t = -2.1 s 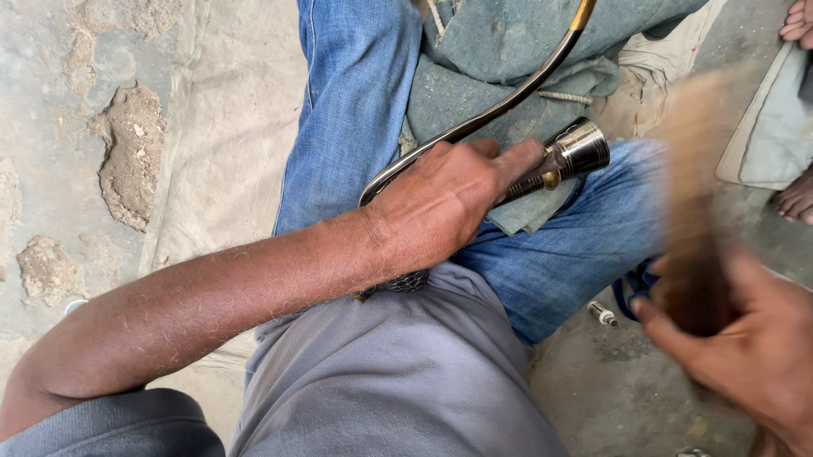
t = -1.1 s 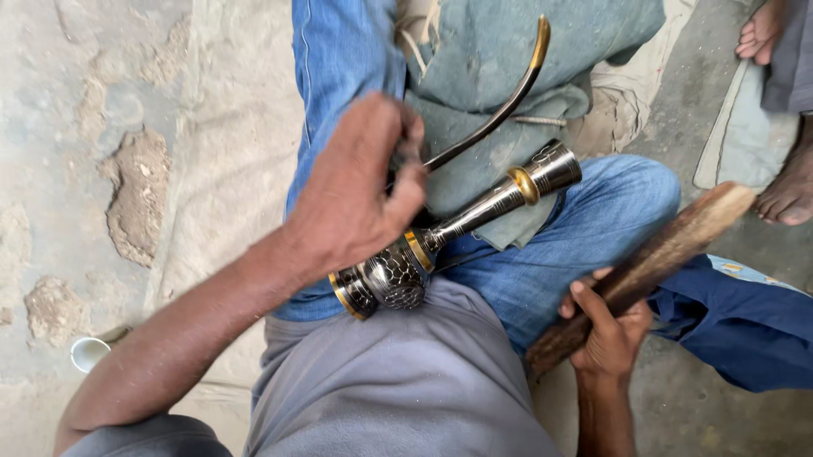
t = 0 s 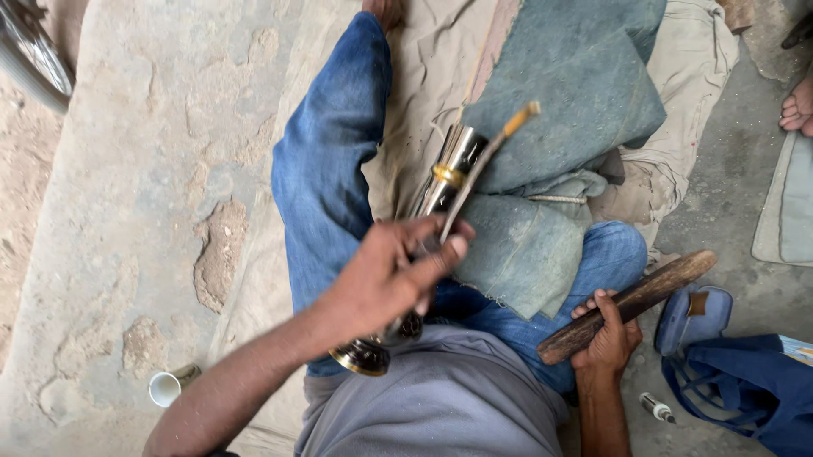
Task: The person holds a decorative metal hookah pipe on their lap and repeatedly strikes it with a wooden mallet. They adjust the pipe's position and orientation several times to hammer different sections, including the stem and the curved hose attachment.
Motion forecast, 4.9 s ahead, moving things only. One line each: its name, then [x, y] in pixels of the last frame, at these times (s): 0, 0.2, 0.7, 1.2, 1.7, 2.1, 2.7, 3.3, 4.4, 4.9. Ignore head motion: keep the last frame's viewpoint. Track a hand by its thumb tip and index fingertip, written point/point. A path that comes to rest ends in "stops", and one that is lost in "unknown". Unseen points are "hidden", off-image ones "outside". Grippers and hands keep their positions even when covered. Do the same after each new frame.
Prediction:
engraved metal hookah with curved spout: [413, 248] [433, 256] [437, 269] stops
flat wooden mallet stick: [628, 305] [623, 295] [626, 299] [670, 279] [672, 240] [621, 221] [626, 191] [612, 208] [562, 225] [633, 280]
small dark metal chisel: [426, 248] [461, 283] [390, 224] [467, 185] [494, 202] [496, 205] [489, 200] [475, 195] [455, 192] [510, 219]
left hand: [465, 250]/[472, 248] [492, 280]/[489, 265] [402, 234]/[409, 216] [463, 218]/[470, 191] [480, 220]/[508, 185] [482, 219]/[515, 187] [478, 220]/[501, 180] [467, 219]/[479, 179] [460, 223]/[464, 183] [484, 215]/[517, 200]
right hand: [598, 284]/[609, 286] [589, 281]/[600, 283] [594, 288]/[605, 287] [593, 320]/[619, 285] [628, 336]/[648, 272] [594, 310]/[624, 234] [586, 284]/[619, 204] [592, 286]/[619, 194] [601, 320]/[620, 234] [570, 328]/[590, 313]

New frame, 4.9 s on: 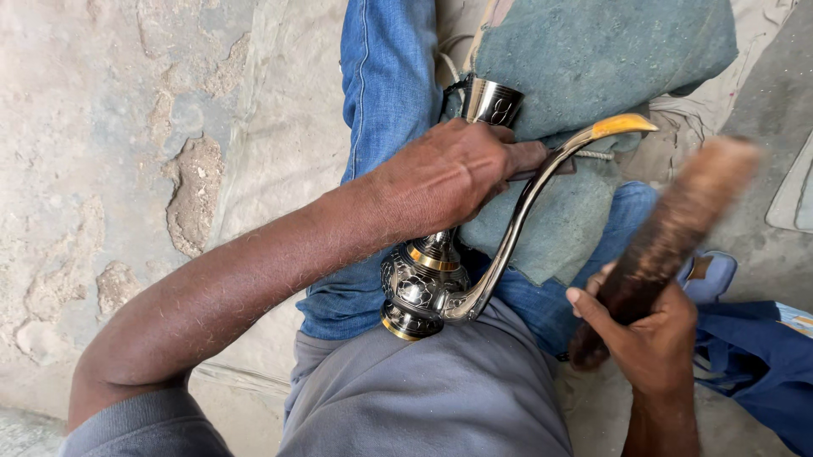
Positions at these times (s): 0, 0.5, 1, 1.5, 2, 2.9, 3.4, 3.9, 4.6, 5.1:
flat wooden mallet stick: [661, 248] [615, 252] [624, 268] [661, 279] [688, 306] [635, 202] [684, 166] [567, 189] [574, 187] [593, 141]
small dark metal chisel: [533, 173] [539, 175] [541, 189] [539, 205] [502, 149] [506, 166] [510, 156] [506, 159] [505, 159] [476, 151]
left hand: [503, 166]/[544, 149] [504, 159]/[537, 155] [510, 194]/[513, 164] [504, 198]/[515, 178] [473, 154]/[508, 145] [486, 183]/[522, 147] [489, 181]/[523, 134] [490, 185]/[525, 134] [486, 185]/[512, 137] [467, 186]/[474, 136]
right hand: [582, 294]/[606, 280] [586, 288]/[606, 264] [566, 301]/[581, 289] [561, 304]/[579, 294] [601, 296]/[615, 298] [597, 327]/[660, 231] [631, 273]/[727, 152] [597, 264]/[635, 146] [601, 259]/[632, 143] [576, 250]/[595, 136]

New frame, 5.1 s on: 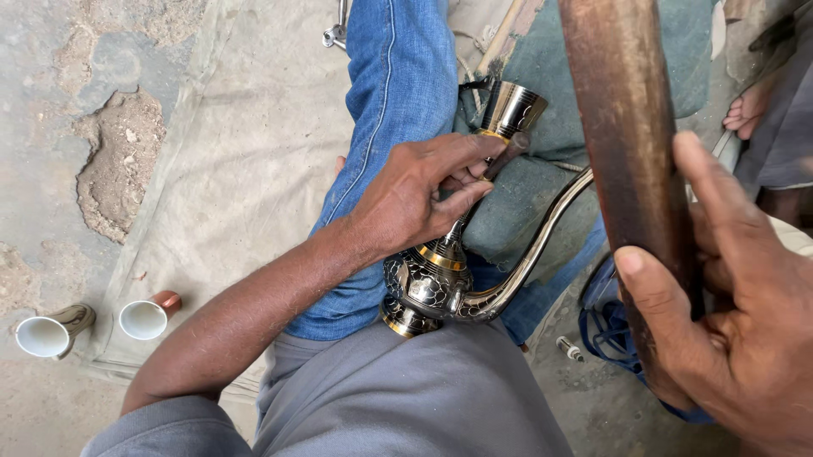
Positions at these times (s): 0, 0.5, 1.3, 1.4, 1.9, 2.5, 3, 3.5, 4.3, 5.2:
flat wooden mallet stick: [638, 171] [607, 180] [628, 239] [602, 233] [573, 253] [624, 297] [583, 293] [569, 291] [625, 250] [722, 229]
small dark metal chisel: [502, 160] [491, 167] [534, 191] [534, 190] [531, 198] [529, 225] [526, 233] [522, 236] [475, 147] [466, 166]
left hand: [487, 191]/[504, 146] [481, 197]/[489, 153] [512, 187]/[552, 171] [510, 191]/[549, 175] [509, 183]/[513, 182] [494, 212]/[511, 200] [495, 219]/[511, 204] [488, 221]/[511, 212] [462, 177]/[481, 139] [474, 195]/[470, 144]
right hand: [612, 264]/[637, 167] [596, 277]/[623, 181] [567, 288]/[589, 271] [572, 286]/[592, 271] [553, 300]/[574, 269] [535, 307]/[554, 301] [536, 303]/[553, 298] [539, 300]/[554, 299] [493, 296]/[524, 271] [636, 272]/[698, 220]

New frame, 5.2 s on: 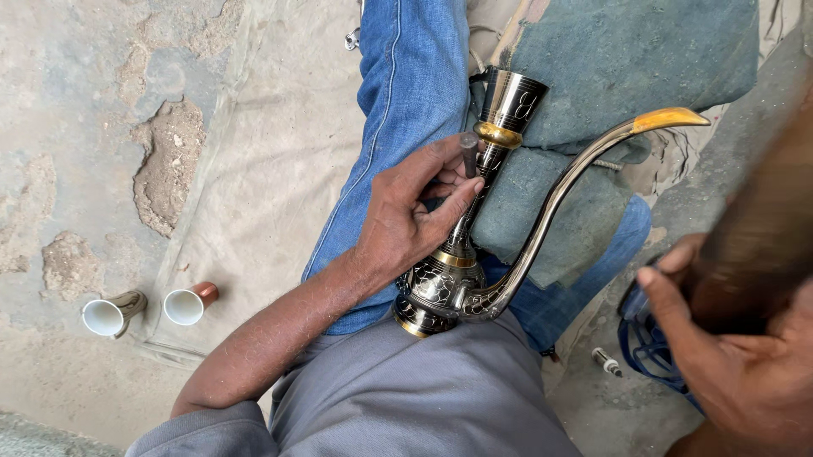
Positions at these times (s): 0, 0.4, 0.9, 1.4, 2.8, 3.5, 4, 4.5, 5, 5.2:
flat wooden mallet stick: [762, 222] [578, 141] [779, 275] [706, 227] [576, 165] [769, 128] [734, 306] [660, 233] [624, 229] [623, 232]
small dark metal chisel: [470, 159] [461, 162] [506, 170] [521, 179] [496, 170] [467, 167] [513, 209] [527, 181] stops
left hand: [479, 188]/[474, 135] [476, 189]/[464, 143] [492, 196]/[518, 151] [502, 198]/[532, 164] [484, 195]/[504, 145] [474, 196]/[467, 154] [485, 209]/[529, 189] [503, 194]/[542, 162] [505, 191]/[545, 162] [504, 185]/[545, 162]
right hand: [659, 272]/[731, 211] [678, 200]/[677, 114] [678, 271]/[738, 214] [617, 298]/[665, 273] [616, 258]/[667, 239] [637, 253]/[681, 225] [664, 308]/[704, 287] [620, 287]/[641, 276] [631, 285]/[649, 253] [621, 287]/[637, 258]

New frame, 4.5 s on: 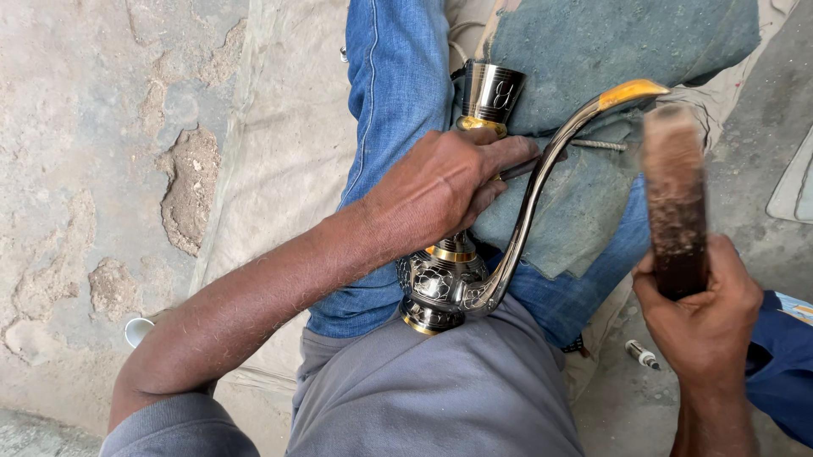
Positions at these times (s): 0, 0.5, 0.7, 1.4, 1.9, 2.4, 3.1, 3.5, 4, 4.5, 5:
flat wooden mallet stick: [676, 209] [635, 209] [636, 212] [629, 245] [640, 276] [658, 289] [710, 276] [738, 289] [565, 220] [553, 190] [682, 167]
small dark metal chisel: [521, 168] [524, 171] [528, 168] [534, 192] [540, 214] [536, 224] [499, 166] [508, 169] [498, 181] [483, 173] [479, 157]
left hand: [499, 183]/[534, 147] [501, 180]/[538, 146] [500, 174]/[540, 147] [494, 189]/[558, 172] [506, 204]/[543, 185] [497, 208]/[528, 204] [484, 194]/[507, 151] [487, 195]/[514, 143] [489, 196]/[517, 150] [482, 194]/[489, 150] [478, 193]/[481, 141]
right hand: [639, 270]/[659, 256] [649, 266]/[665, 231] [638, 269]/[653, 238] [610, 293]/[633, 263] [594, 306]/[621, 296] [596, 297]/[616, 296] [607, 295]/[639, 284] [644, 325]/[679, 283] [588, 319]/[627, 202] [581, 255]/[606, 129] [634, 252]/[679, 152]

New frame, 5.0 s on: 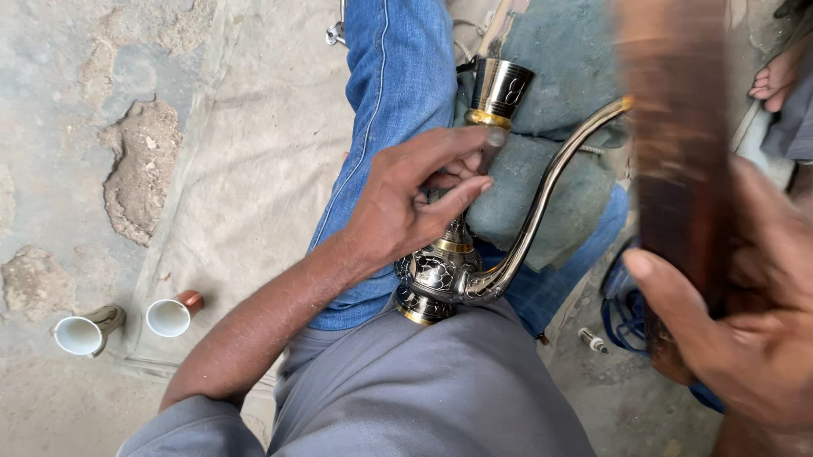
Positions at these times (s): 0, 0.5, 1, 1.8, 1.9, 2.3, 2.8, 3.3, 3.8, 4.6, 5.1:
flat wooden mallet stick: [680, 171] [667, 207] [673, 190] [666, 231] [610, 231] [616, 251] [576, 267] [644, 265] [637, 233] [598, 227] [581, 235]
small dark metal chisel: [489, 152] [516, 166] [514, 169] [528, 183] [528, 186] [527, 197] [523, 219] [502, 174] [499, 164] [475, 184] [451, 209]
left hand: [484, 186]/[494, 137] [496, 181]/[525, 151] [496, 184]/[526, 148] [493, 180]/[524, 167] [497, 182]/[509, 172] [500, 201]/[498, 185] [496, 204]/[510, 194] [486, 195]/[503, 164] [485, 193]/[499, 152] [488, 199]/[497, 164] [480, 206]/[480, 188]
right hand: [634, 243]/[676, 159] [615, 271]/[642, 244] [629, 249]/[654, 220] [595, 277]/[612, 252] [583, 281]/[605, 261] [552, 290]/[575, 269] [541, 294]/[563, 288] [571, 280]/[604, 266] [632, 275]/[667, 256] [664, 293]/[705, 244] [665, 297]/[681, 241]

